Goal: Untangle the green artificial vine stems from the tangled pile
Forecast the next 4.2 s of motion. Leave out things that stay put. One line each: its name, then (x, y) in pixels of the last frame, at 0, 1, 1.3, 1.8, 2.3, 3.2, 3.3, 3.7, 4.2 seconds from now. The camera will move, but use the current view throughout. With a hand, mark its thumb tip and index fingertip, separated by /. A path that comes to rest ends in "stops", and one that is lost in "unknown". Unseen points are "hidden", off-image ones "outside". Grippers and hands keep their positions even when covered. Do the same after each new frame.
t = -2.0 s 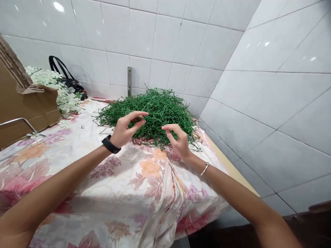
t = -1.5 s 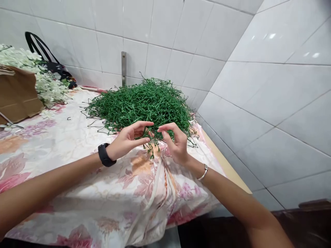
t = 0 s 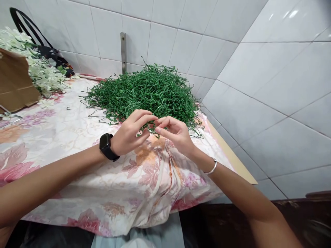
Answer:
green artificial vine sprig: (151, 130) (156, 129) (159, 127) (156, 130) (147, 140) (142, 146) (141, 147) (143, 151) (146, 152)
left hand: (147, 128)/(158, 120) (151, 131)/(157, 128) (150, 133)/(156, 131) (149, 132)/(155, 126) (149, 133)/(153, 132) (154, 132)/(154, 136) (153, 133)/(155, 137) (160, 139)/(159, 144) (163, 142)/(162, 149)
right hand: (158, 130)/(162, 131) (156, 136)/(162, 134) (156, 132)/(154, 130) (160, 128)/(156, 131) (158, 133)/(155, 133) (161, 123)/(160, 132) (161, 123)/(163, 133) (164, 124)/(170, 135) (166, 126)/(177, 138)

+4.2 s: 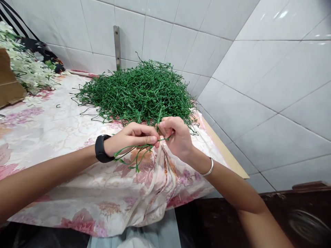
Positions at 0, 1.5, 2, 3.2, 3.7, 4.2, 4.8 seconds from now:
green artificial vine sprig: (141, 149) (133, 150) (131, 156) (123, 177) (127, 151) (130, 130) (127, 114)
left hand: (158, 140)/(157, 146) (149, 138)/(156, 138) (148, 146)/(156, 146) (144, 174)/(157, 183) (140, 235)/(161, 231) (135, 116)/(148, 117) (129, 98)/(137, 95)
right hand: (161, 123)/(172, 135) (161, 117)/(162, 134) (171, 128)/(161, 142) (156, 172)/(157, 174) (170, 230)/(175, 234) (224, 126)/(226, 125) (168, 85)/(167, 74)

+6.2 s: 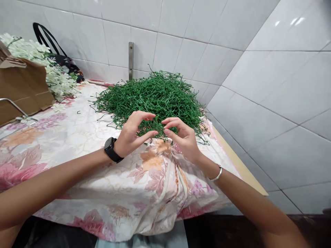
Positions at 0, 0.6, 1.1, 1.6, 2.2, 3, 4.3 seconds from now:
green artificial vine sprig: (150, 129) (154, 133) (159, 134) (158, 131) (157, 133) (161, 134) (158, 144)
left hand: (157, 133)/(156, 117) (158, 138)/(154, 121) (152, 134)/(159, 125) (154, 133)/(154, 132) (155, 133)/(154, 132) (158, 141)/(158, 136) (158, 141)/(164, 129)
right hand: (166, 130)/(166, 130) (164, 134)/(168, 132) (164, 134)/(164, 129) (163, 136)/(163, 135) (163, 137)/(162, 135) (162, 141)/(161, 141) (167, 138)/(168, 135)

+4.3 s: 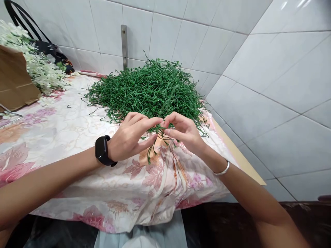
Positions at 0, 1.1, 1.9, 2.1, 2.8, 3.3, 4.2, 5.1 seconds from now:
green artificial vine sprig: (155, 138) (152, 135) (153, 135) (153, 135) (151, 139) (151, 147) stops
left hand: (155, 135)/(161, 122) (153, 130)/(154, 127) (152, 130)/(154, 128) (152, 130)/(154, 128) (158, 136)/(158, 131) (161, 148)/(165, 149) (156, 154)/(158, 155) (157, 151)/(159, 153)
right hand: (164, 131)/(165, 128) (162, 129)/(157, 131) (163, 131)/(157, 132) (158, 134)/(155, 131) (163, 130)/(163, 130) (166, 126)/(168, 142) (159, 144)/(163, 152) (159, 146)/(167, 152)

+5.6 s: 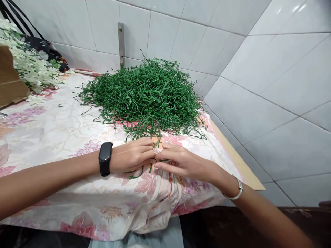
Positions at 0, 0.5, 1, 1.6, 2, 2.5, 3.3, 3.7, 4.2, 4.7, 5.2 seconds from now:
green artificial vine sprig: (145, 146) (135, 129) (139, 139) (133, 133) (144, 131) (150, 133) (147, 139) (148, 137) stops
left hand: (154, 160)/(154, 161) (144, 147)/(142, 151) (141, 141)/(140, 143) (140, 128)/(143, 122) (141, 128)/(148, 112) (147, 135)/(154, 124) (144, 137)/(146, 135) (146, 136)/(149, 132) (144, 135)/(146, 130) (145, 135)/(149, 128) (147, 134)/(146, 129)
right hand: (160, 164)/(157, 165) (167, 166)/(165, 171) (181, 165)/(175, 161) (149, 75)/(146, 56) (159, 118)/(159, 120) (157, 132)/(157, 133) (154, 138)/(156, 139) (154, 138)/(155, 140) (152, 137)/(152, 138) (156, 132)/(154, 135) (155, 132)/(148, 127)

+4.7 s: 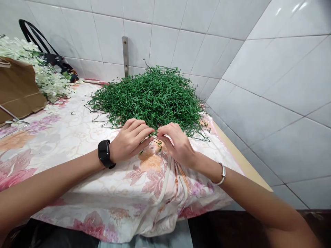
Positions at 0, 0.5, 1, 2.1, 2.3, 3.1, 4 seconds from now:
green artificial vine sprig: (154, 140) (153, 139) (152, 141) (154, 142) (154, 143) (154, 145) (149, 148)
left hand: (151, 139)/(154, 132) (152, 138)/(152, 134) (152, 142)/(152, 138) (152, 140)/(153, 138) (151, 141)/(154, 141) (149, 147)/(153, 146) (154, 176)/(156, 176)
right hand: (161, 136)/(159, 138) (160, 136)/(153, 131) (156, 140)/(154, 136) (159, 139)/(156, 139) (159, 140)/(156, 141) (157, 145)/(157, 149) (163, 180)/(164, 183)

